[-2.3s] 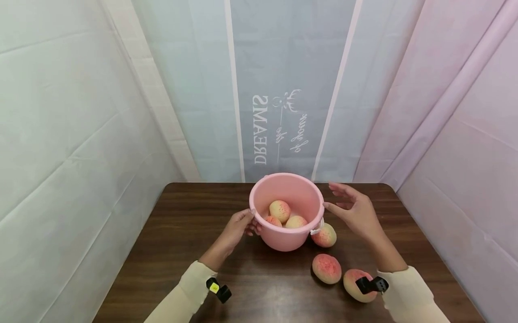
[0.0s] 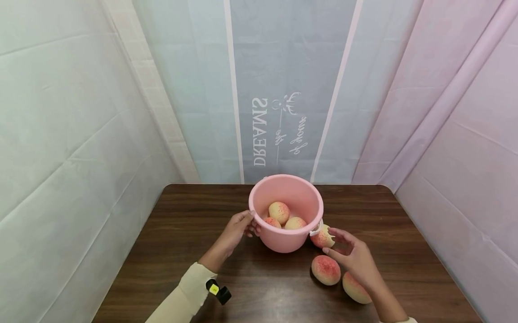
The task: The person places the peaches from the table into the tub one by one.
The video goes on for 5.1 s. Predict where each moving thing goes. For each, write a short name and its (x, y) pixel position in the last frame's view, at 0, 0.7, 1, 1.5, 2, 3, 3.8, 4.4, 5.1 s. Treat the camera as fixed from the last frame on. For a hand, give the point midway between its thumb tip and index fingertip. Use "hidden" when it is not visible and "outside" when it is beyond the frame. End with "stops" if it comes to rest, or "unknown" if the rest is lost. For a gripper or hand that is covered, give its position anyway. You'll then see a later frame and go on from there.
pink and yellow peach: (326, 270) (326, 270) (326, 270) (326, 270) (326, 270) (321, 276) (323, 268) (335, 249) (347, 228)
right hand: (332, 240) (329, 247) (327, 250) (325, 251) (325, 259) (319, 275) (323, 265) (336, 245) (349, 223)

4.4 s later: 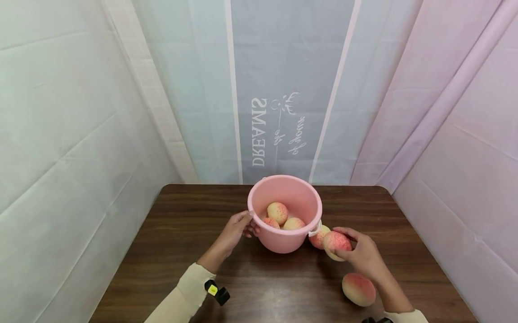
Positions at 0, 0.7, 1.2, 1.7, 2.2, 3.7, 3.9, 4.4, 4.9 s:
pink and yellow peach: (338, 246) (349, 224) (350, 215) (342, 208) (333, 203) (299, 193) (293, 204) (265, 209) (265, 209)
right hand: (338, 242) (351, 220) (352, 210) (346, 204) (336, 198) (300, 188) (301, 186) (307, 185) (323, 193)

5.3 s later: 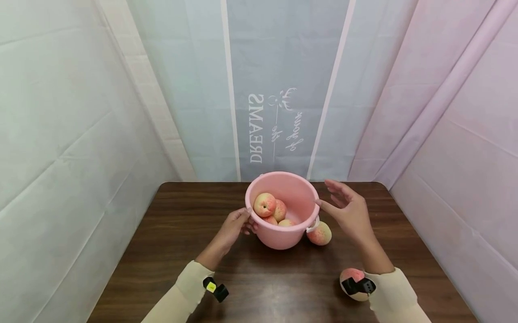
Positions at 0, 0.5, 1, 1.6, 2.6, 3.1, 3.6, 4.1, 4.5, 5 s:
right hand: (327, 191) (337, 201) (351, 217) (359, 234) (361, 261) (363, 269) (365, 280) (364, 283) stops

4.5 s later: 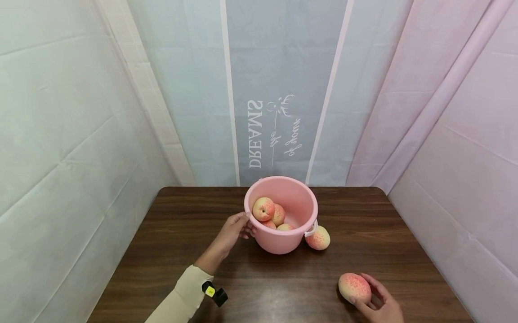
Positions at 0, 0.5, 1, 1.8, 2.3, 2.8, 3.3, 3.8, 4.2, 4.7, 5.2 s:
pink and yellow peach: (355, 289) (354, 289) (353, 285) (354, 267) (354, 257) (353, 247) (350, 236) (344, 226) (340, 220) (334, 214) (327, 209)
right hand: (361, 289) (360, 289) (360, 286) (362, 267) (362, 258) (362, 247) (359, 236) (355, 227) (350, 220) (343, 214) (336, 209)

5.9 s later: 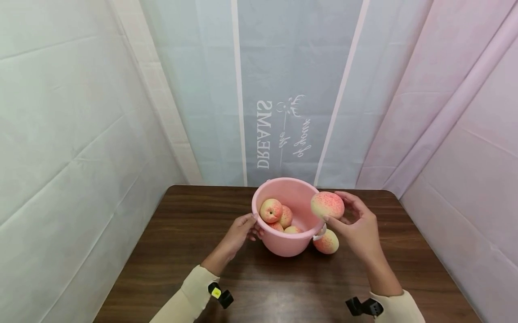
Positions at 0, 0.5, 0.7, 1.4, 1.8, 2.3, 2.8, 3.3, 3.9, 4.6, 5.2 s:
pink and yellow peach: (327, 205) (320, 204) (318, 203) (311, 204) (311, 204) (306, 208) (300, 227) stops
right hand: (336, 206) (329, 203) (326, 202) (318, 203) (318, 203) (320, 201) (324, 200) (327, 200) (333, 203) (344, 206) (347, 211)

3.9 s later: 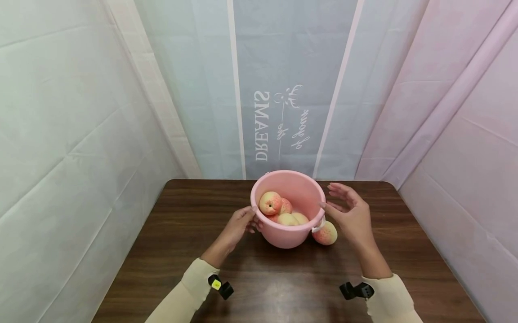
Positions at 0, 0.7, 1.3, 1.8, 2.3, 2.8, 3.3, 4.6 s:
right hand: (331, 194) (342, 198) (345, 203) (344, 208) (342, 211) (338, 214) (335, 217) (330, 224)

